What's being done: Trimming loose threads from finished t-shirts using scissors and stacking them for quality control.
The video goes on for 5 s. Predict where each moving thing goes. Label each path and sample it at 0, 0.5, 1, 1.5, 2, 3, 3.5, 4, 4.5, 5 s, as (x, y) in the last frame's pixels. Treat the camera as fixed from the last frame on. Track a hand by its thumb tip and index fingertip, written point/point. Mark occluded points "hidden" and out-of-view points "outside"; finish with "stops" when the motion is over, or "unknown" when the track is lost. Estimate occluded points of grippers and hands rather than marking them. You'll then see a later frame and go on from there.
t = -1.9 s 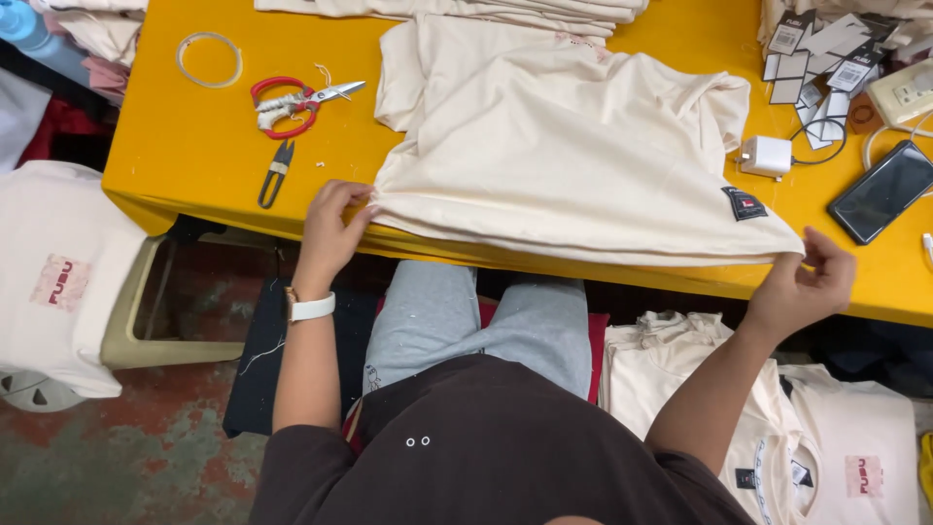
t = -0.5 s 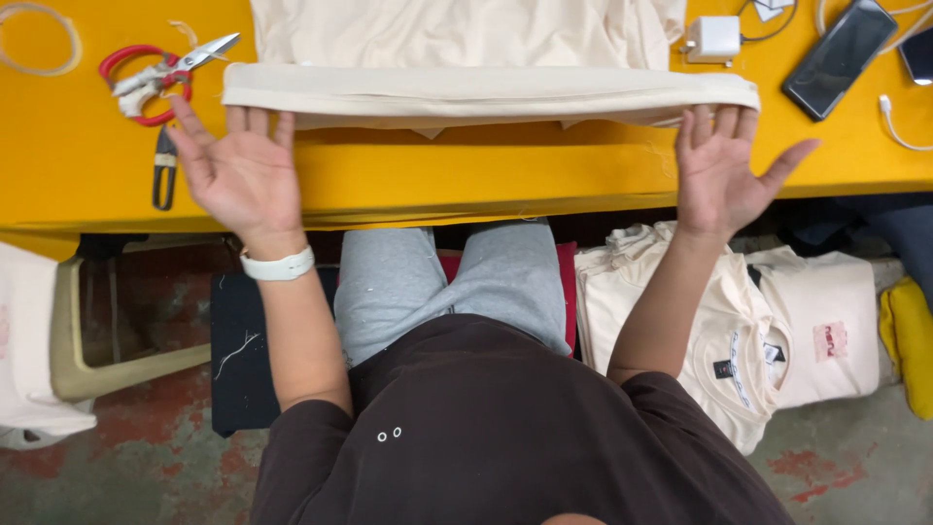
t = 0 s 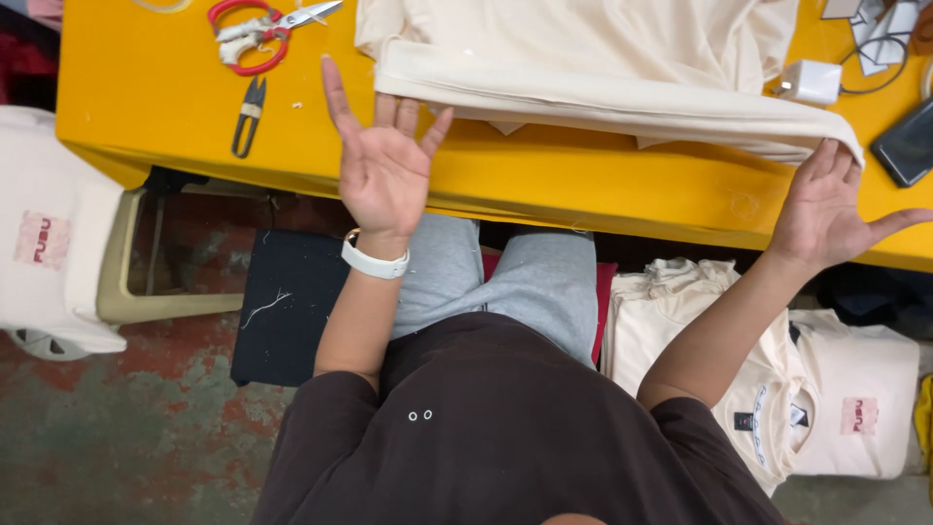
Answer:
cream t-shirt: (583, 58) (583, 98) (585, 105) (571, 104) (588, 37) (590, 72) (594, 73) (596, 75) stops
red-handled scissors: (271, 28) (271, 28) (271, 28) (271, 28) (282, 19) (519, 123) (567, 119) (572, 135) (504, 157) (511, 162)
left hand: (346, 127)/(320, 64) (362, 170)/(383, 128) (338, 128)/(316, 104) (303, 110)/(303, 92) (264, 26)/(254, 3) (523, 147)/(508, 120) (567, 146)/(558, 123) (569, 154)/(558, 131) (470, 163)/(484, 141) (467, 167)/(485, 151)
right hand: (918, 222)/(865, 135) (909, 203)/(886, 166) (907, 219)/(844, 223) (880, 212)/(833, 232) (702, 190)/(751, 154) (585, 167)/(623, 120) (576, 171)/(609, 129) (573, 171)/(602, 127) (582, 174)/(613, 126) (581, 179)/(614, 133)

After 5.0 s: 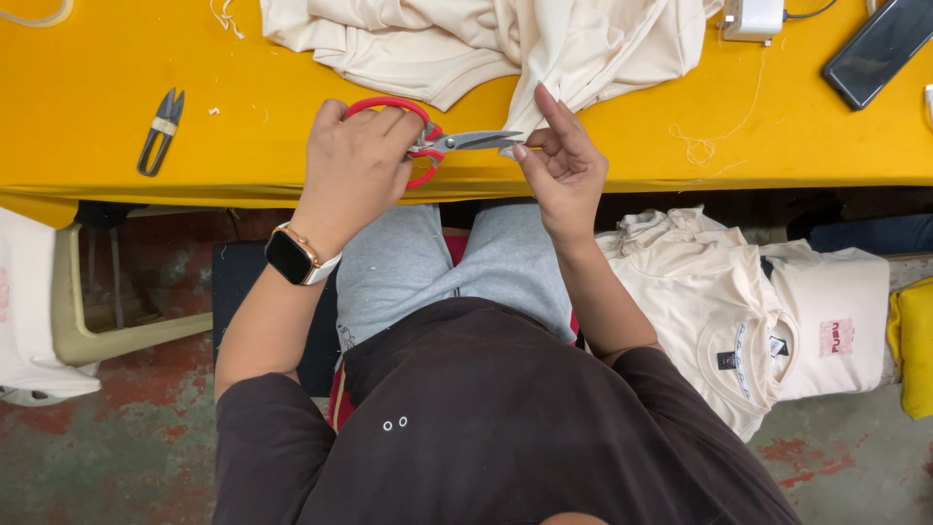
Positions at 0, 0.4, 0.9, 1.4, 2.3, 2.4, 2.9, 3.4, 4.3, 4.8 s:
red-handled scissors: (434, 143) (441, 161) (472, 177) (477, 180) (488, 181) (487, 182) (490, 183) (491, 187) (499, 186) (499, 188)
left hand: (397, 153)/(410, 134) (439, 188)/(437, 166) (456, 211)/(457, 185) (461, 213)/(467, 197) (477, 218)/(481, 191) (476, 217)/(480, 194) (476, 220)/(480, 194) (476, 221)/(480, 192) (484, 221)/(491, 194) (486, 223)/(490, 193)
right hand: (516, 150)/(542, 96) (522, 145)/(549, 92) (517, 147)/(547, 95) (525, 143)/(547, 103) (521, 152)/(550, 106) (521, 152)/(549, 106) (528, 153)/(555, 110) (537, 156)/(563, 117) stops

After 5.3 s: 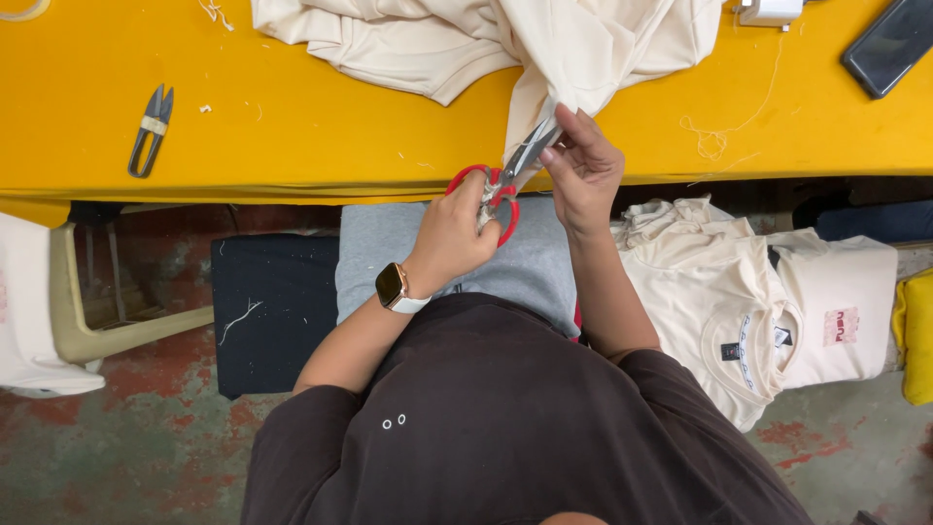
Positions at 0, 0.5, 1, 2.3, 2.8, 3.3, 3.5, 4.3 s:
cream t-shirt: (510, 39) (509, 37) (511, 40) (496, 48) (500, 39) (501, 39) (501, 38) (500, 16)
red-handled scissors: (500, 185) (496, 184) (494, 177) (411, 191) (436, 183) (448, 178) (451, 183) (458, 179)
left hand: (487, 221)/(491, 193) (481, 219)/(488, 192) (487, 212)/(487, 198) (427, 211)/(419, 192) (429, 214)/(423, 194) (448, 206)/(436, 194) (443, 216)/(439, 202) (458, 215)/(453, 190)
right hand: (543, 151)/(569, 109) (544, 144)/(569, 105) (532, 149)/(559, 101) (451, 135)/(459, 81) (476, 134)/(488, 86) (479, 143)/(497, 90) (486, 138)/(503, 91) (507, 129)/(520, 92)

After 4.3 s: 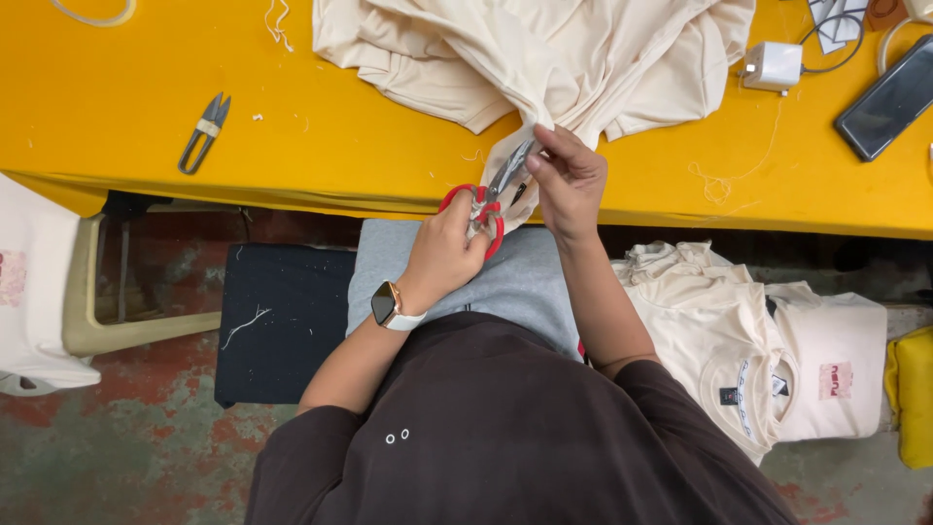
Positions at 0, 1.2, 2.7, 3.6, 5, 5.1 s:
right hand: (533, 160)/(548, 129) (528, 165)/(558, 117) (518, 166)/(525, 115) (526, 172)/(553, 120) (531, 168)/(560, 120) (543, 162)/(568, 118)

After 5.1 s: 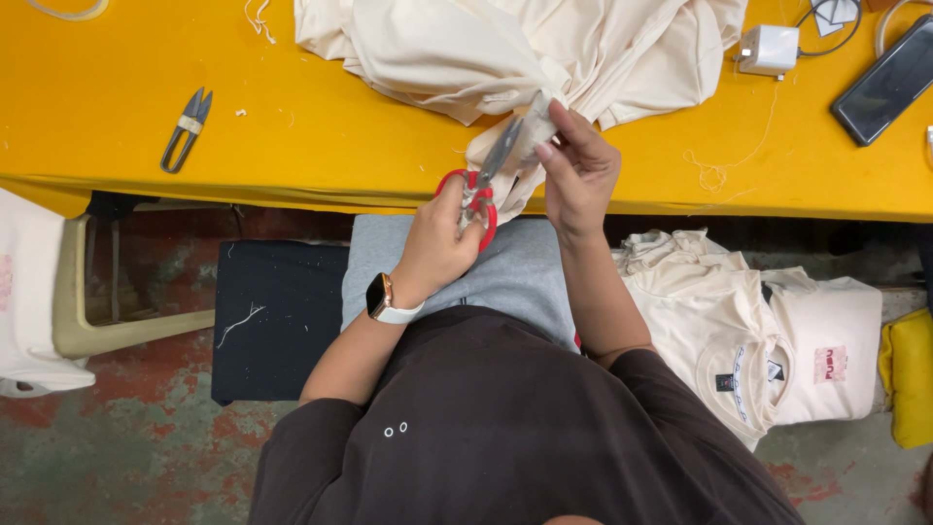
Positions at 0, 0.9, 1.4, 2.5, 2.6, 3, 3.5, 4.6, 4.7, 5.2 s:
cream t-shirt: (522, 58) (558, 69) (552, 64) (548, 70) (550, 69) (550, 71) (551, 75) (554, 73) stops
red-handled scissors: (480, 185) (496, 192) (509, 188) (523, 189) (524, 189) (525, 195) (523, 197) (532, 186) (534, 186) (515, 154)
left hand: (476, 218)/(471, 206) (486, 221)/(487, 196) (502, 215)/(497, 198) (513, 217)/(507, 203) (514, 219)/(512, 203) (514, 225)/(520, 201) (516, 224)/(517, 209) (524, 215)/(519, 198) (527, 213)/(519, 199) (542, 189)/(523, 160)
right hand: (535, 151)/(559, 105) (568, 159)/(618, 100) (573, 158)/(614, 110) (571, 163)/(607, 118) (570, 164)/(608, 118) (575, 162)/(613, 122) (564, 168)/(605, 120) (565, 167)/(610, 120) (564, 167)/(612, 118) (568, 162)/(587, 122)

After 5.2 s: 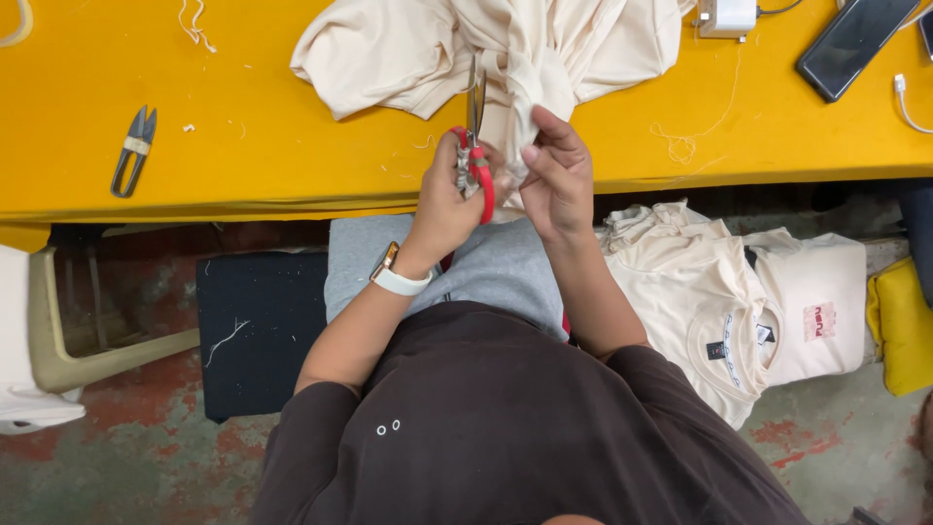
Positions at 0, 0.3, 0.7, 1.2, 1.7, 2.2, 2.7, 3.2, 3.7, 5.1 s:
cream t-shirt: (507, 61) (499, 60) (498, 59) (500, 55) (486, 57) (483, 44) (500, 18) (492, 68) (490, 70) (500, 63)
red-handled scissors: (472, 149) (451, 172) (450, 183) (444, 145) (379, 178) (404, 191) (439, 195) (441, 193) (444, 191) (466, 203)
left hand: (503, 181)/(481, 154) (481, 197)/(464, 176) (450, 212)/(444, 189) (468, 164)/(444, 131) (418, 209)/(398, 189) (437, 208)/(421, 189) (475, 217)/(459, 194) (472, 220)/(455, 203) (473, 213)/(456, 196) (458, 233)/(457, 212)
right hand: (528, 151)/(543, 108) (516, 142)/(528, 90) (496, 152)/(527, 92) (512, 132)/(508, 60) outside (532, 94)/(548, 49) (512, 129)/(533, 84) (524, 144)/(559, 78) (495, 163)/(514, 135) (515, 175)/(549, 126)

